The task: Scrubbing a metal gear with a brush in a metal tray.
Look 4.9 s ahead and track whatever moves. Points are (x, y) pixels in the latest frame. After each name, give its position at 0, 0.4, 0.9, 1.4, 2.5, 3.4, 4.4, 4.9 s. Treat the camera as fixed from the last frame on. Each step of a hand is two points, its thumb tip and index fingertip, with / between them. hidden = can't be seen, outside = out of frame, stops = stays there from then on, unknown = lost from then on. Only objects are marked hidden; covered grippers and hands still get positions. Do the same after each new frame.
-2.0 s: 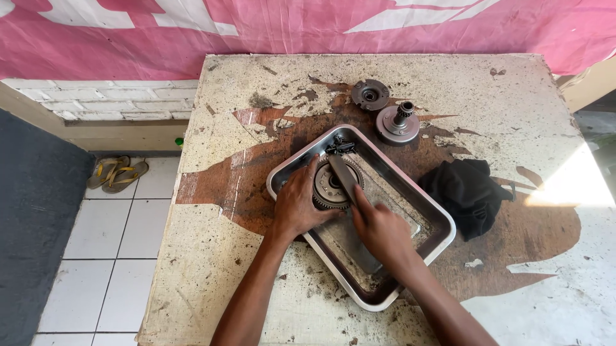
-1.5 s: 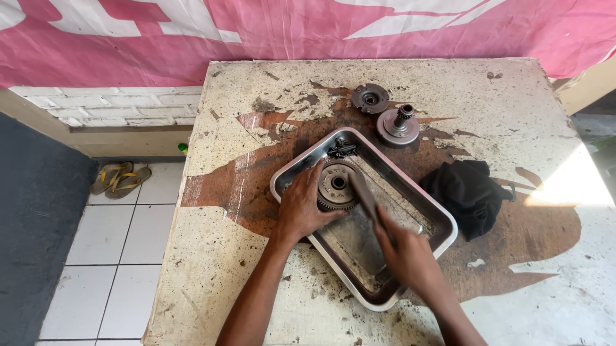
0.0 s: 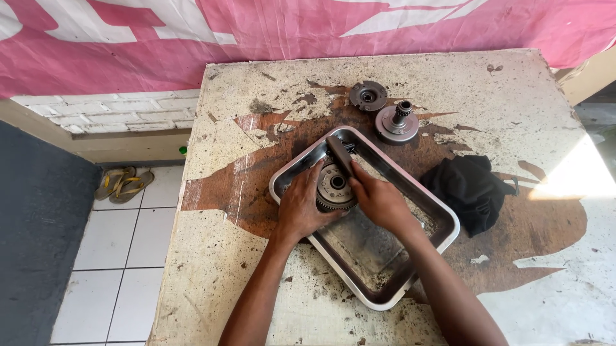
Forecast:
wooden-handled wire brush: (343, 159) (356, 213) (347, 162) (352, 194) (353, 155) (343, 159) (372, 170) (345, 164)
right hand: (349, 185)/(348, 166) (365, 253)/(366, 223) (357, 188)/(356, 171) (358, 227)/(360, 199) (358, 181)/(359, 162) (353, 182)/(351, 166) (382, 201)/(386, 179) (346, 197)/(348, 173)

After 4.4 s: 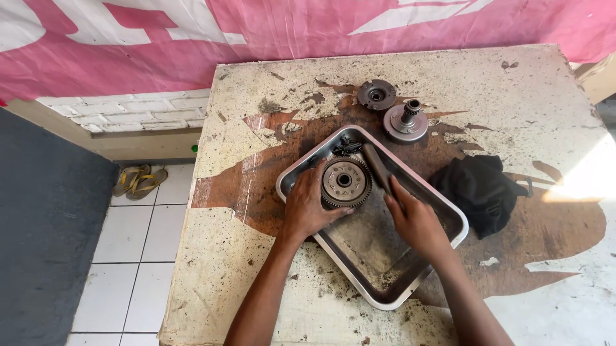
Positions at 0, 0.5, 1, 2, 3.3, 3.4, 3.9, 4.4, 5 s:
wooden-handled wire brush: (379, 169) (352, 163) (363, 219) (365, 207) (360, 192) (358, 185) (361, 158) (371, 204) (358, 148)
right hand: (389, 201)/(393, 178) (353, 196)/(355, 172) (368, 263)/(371, 232) (373, 244)/(378, 217) (364, 230)/(369, 202) (363, 221)/(368, 193) (361, 191)/(364, 169) (381, 242)/(380, 216) (367, 173)/(364, 158)

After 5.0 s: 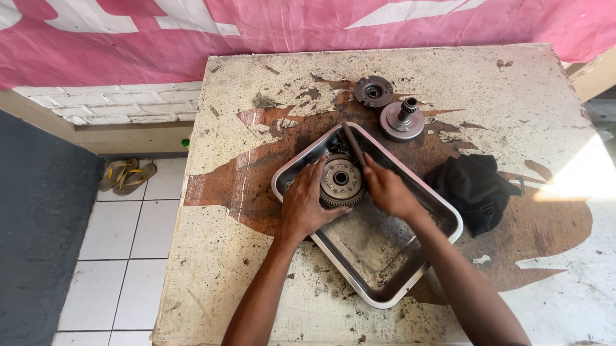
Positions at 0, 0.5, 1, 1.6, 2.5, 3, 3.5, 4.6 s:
wooden-handled wire brush: (355, 147) (343, 161) (354, 195) (348, 163) (356, 206) (355, 155) (352, 175) (347, 160)
right hand: (365, 173)/(361, 157) (347, 195)/(345, 169) (355, 235)/(362, 207) (358, 198)/(359, 170) (363, 245)/(369, 219) (362, 194)/(362, 166) (355, 211)/(355, 186) (351, 196)/(350, 172)

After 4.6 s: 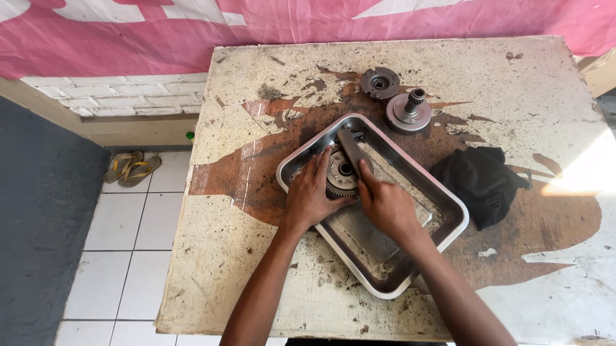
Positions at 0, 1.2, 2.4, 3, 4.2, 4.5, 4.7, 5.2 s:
wooden-handled wire brush: (353, 152) (356, 159) (351, 151) (369, 207) (381, 224) (393, 195) (372, 159) (351, 158)
right hand: (357, 187)/(356, 164) (360, 185)/(361, 162) (358, 177)/(357, 159) (376, 243)/(374, 217) (394, 257)/(392, 228) (402, 229)/(405, 201) (380, 189)/(379, 163) (355, 188)/(355, 162)

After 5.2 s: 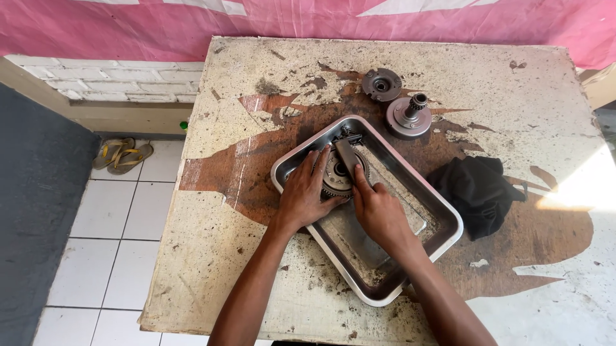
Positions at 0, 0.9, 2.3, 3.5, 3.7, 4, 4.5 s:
wooden-handled wire brush: (350, 161) (355, 158) (371, 196) (372, 203) (368, 173) (353, 149) (378, 199)
left hand: (343, 200)/(328, 146) (345, 201)/(323, 146) (343, 201)/(347, 179) (349, 207)/(320, 147) (347, 205)/(325, 148) stops
right hand: (353, 192)/(354, 165) (362, 186)/(360, 163) (379, 230)/(376, 205) (385, 231)/(382, 208) (373, 205)/(372, 179) (353, 178)/(355, 153) (385, 232)/(384, 207)

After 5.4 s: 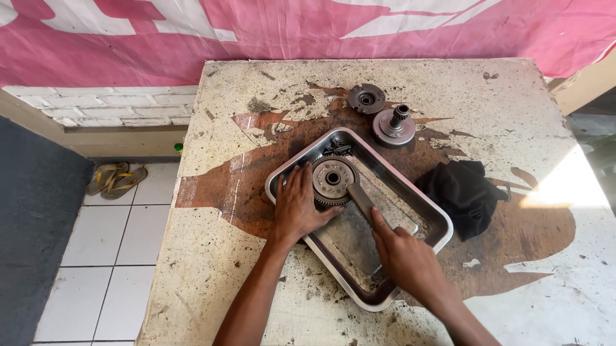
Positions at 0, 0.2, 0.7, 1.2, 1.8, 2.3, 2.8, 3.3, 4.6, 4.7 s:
wooden-handled wire brush: (365, 206) (359, 178) (350, 175) (352, 176) (352, 176) (357, 194) (341, 160) (366, 204) (340, 161) (337, 154)
left hand: (344, 211)/(306, 165) (341, 210)/(307, 167) (333, 208)/(333, 184) (332, 207)/(337, 198) (329, 194)/(323, 193) (341, 215)/(309, 159) (340, 210)/(315, 157) (340, 211)/(315, 159) (337, 206)/(314, 156) (336, 207)/(313, 156)
right hand: (374, 235)/(374, 205) (366, 208)/(365, 183) (357, 204)/(356, 180) (357, 207)/(359, 182) (357, 206)/(357, 181) (364, 224)/(370, 198) (342, 185)/(343, 166) (373, 236)/(371, 211) (345, 185)/(343, 167) (344, 177)/(342, 159)

